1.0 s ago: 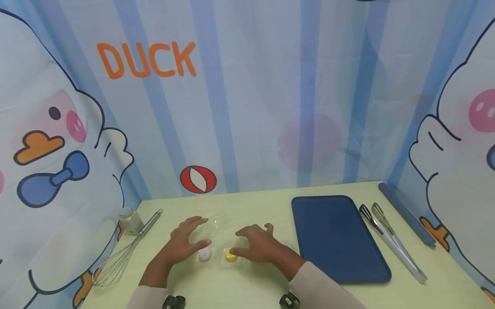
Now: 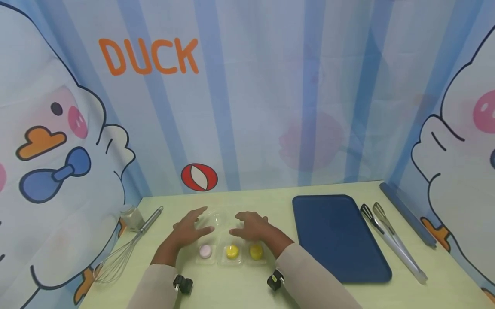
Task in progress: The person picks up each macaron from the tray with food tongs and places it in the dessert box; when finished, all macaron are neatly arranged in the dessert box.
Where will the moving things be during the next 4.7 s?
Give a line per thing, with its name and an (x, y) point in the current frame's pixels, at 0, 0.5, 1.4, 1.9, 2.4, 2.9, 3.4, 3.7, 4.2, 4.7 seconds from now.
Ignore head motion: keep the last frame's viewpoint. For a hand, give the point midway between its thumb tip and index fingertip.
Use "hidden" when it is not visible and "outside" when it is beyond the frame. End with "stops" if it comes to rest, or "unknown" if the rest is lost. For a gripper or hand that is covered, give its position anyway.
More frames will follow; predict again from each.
clear plastic dome lid: (217, 221) (217, 221) (217, 221) (217, 222) (220, 221) (221, 221) (221, 222) (219, 223) (212, 227) (208, 236)
left hand: (212, 213) (214, 214) (214, 215) (215, 215) (218, 212) (216, 213) (214, 213) (213, 217) (208, 220) (206, 229)
right hand: (234, 218) (231, 218) (231, 217) (229, 216) (231, 210) (232, 213) (229, 212) (227, 217) (222, 221) (217, 229)

